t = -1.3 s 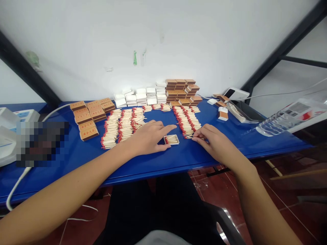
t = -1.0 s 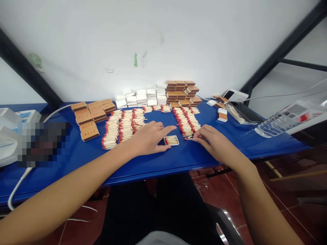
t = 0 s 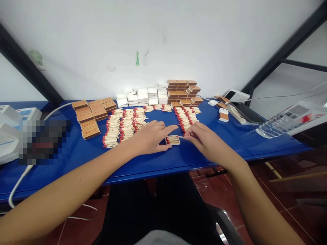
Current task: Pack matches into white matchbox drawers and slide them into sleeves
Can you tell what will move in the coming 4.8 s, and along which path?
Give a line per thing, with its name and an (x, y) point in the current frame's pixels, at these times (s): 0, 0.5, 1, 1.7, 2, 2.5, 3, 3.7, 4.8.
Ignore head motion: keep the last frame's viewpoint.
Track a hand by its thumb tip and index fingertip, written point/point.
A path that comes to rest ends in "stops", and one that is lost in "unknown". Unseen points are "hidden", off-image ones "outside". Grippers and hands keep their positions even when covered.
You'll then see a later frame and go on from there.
red-tipped match: (181, 137) (177, 137) (172, 138) hidden hidden hidden hidden hidden hidden
red-tipped match: hidden hidden hidden (189, 138) (188, 138) (173, 140) (172, 139) hidden hidden
right hand: (185, 135)/(187, 139) (181, 136)/(179, 139) (177, 136)/(176, 139) (193, 137)/(194, 141) (191, 137)/(192, 141) (177, 138)/(176, 141) (176, 138)/(177, 141) (188, 133)/(184, 135) (190, 137)/(192, 140)

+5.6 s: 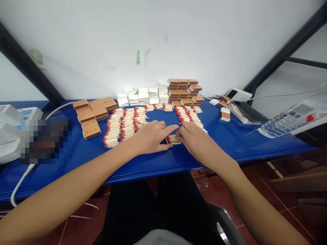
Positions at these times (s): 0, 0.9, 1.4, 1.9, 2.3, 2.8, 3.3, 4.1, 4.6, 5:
white matchbox drawer: (174, 140) (171, 138) (167, 133) (163, 129) (157, 118) (150, 111) (151, 111) (152, 107) (153, 103) (152, 104)
orange matchbox sleeve: hidden hidden hidden (184, 101) (175, 105) (165, 120) (163, 109) (163, 106) (166, 100) (165, 101)
left hand: (171, 144)/(176, 127) (169, 143)/(169, 139) (165, 138)/(168, 128) (162, 134)/(164, 122) (154, 122)/(156, 111) (149, 116)/(148, 102) (150, 117)/(151, 103) (152, 113)/(151, 101) (152, 107)/(146, 98) (152, 108)/(146, 100)
right hand: (178, 136)/(177, 140) (186, 114)/(187, 119) (187, 97)/(190, 100) (180, 101)/(190, 104) (169, 106)/(181, 111) (166, 126)/(161, 121) (161, 117)/(157, 109) (160, 113)/(155, 106) (161, 104)/(156, 99) (159, 103)/(156, 100)

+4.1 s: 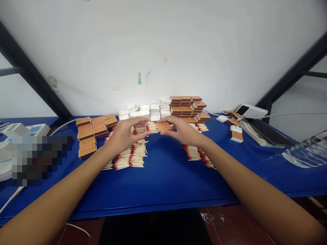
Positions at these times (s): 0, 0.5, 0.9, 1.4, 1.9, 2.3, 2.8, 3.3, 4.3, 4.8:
orange matchbox sleeve: (163, 127) (165, 121) (164, 122) (157, 129) (153, 137) (142, 119) (80, 121) stops
left hand: (151, 133)/(150, 121) (151, 128)/(146, 118) (150, 129)/(145, 119) (156, 137)/(152, 125) (158, 144)/(153, 130) (138, 126)/(137, 111) (79, 126)/(74, 116) unknown
right hand: (160, 133)/(156, 125) (160, 125)/(157, 118) (158, 124)/(156, 119) (157, 123)/(151, 122) (154, 127)/(146, 123) (158, 123)/(154, 115) (160, 123)/(158, 115) (161, 123)/(158, 117) (162, 122)/(160, 118) (170, 116)/(168, 116)

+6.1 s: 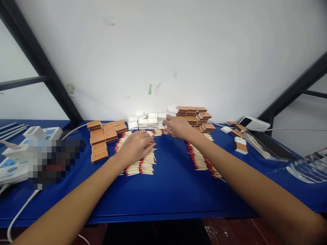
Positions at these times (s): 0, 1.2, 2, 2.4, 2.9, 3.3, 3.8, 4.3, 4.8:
white matchbox drawer: (162, 126) (168, 153) (166, 151) stops
red-tipped match: hidden (176, 137) (171, 140) (165, 153) (167, 154) hidden hidden hidden hidden
red-tipped match: hidden hidden hidden hidden hidden hidden (176, 137) (164, 152) hidden
left hand: (155, 142)/(153, 146) (164, 160)/(162, 152) (163, 157)/(162, 151) stops
right hand: (166, 128)/(165, 127) (179, 137)/(180, 140) (173, 140)/(178, 143) (168, 152)/(170, 154) (171, 148)/(172, 150) (181, 137)/(182, 139) (179, 137)/(180, 139) (168, 150)/(169, 153) (178, 136)/(180, 138)

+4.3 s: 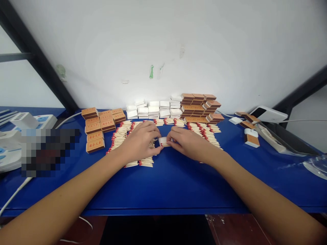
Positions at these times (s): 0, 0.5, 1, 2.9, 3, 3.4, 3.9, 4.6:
red-tipped match: hidden (179, 125) (173, 130) hidden hidden hidden hidden hidden
red-tipped match: hidden hidden hidden (178, 129) (178, 129) (177, 128) (176, 129) (167, 144)
right hand: (170, 140)/(170, 143) (181, 126)/(183, 129) (176, 130)/(177, 133) (179, 129)/(181, 130) (179, 129)/(181, 131) (178, 128)/(181, 131) (177, 129)/(179, 131) (170, 143)/(171, 146)

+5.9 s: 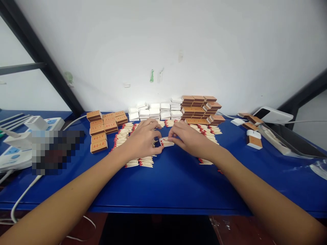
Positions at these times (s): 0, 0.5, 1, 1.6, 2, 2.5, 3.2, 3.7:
red-tipped match: hidden hidden (179, 126) (172, 131) (165, 140) hidden hidden hidden
right hand: (169, 137)/(172, 141) (180, 127)/(180, 128) (180, 126)/(181, 129) (175, 130)/(176, 133) (168, 139)/(169, 142) (172, 135)/(174, 138) (181, 127)/(182, 129) (180, 127)/(181, 129)

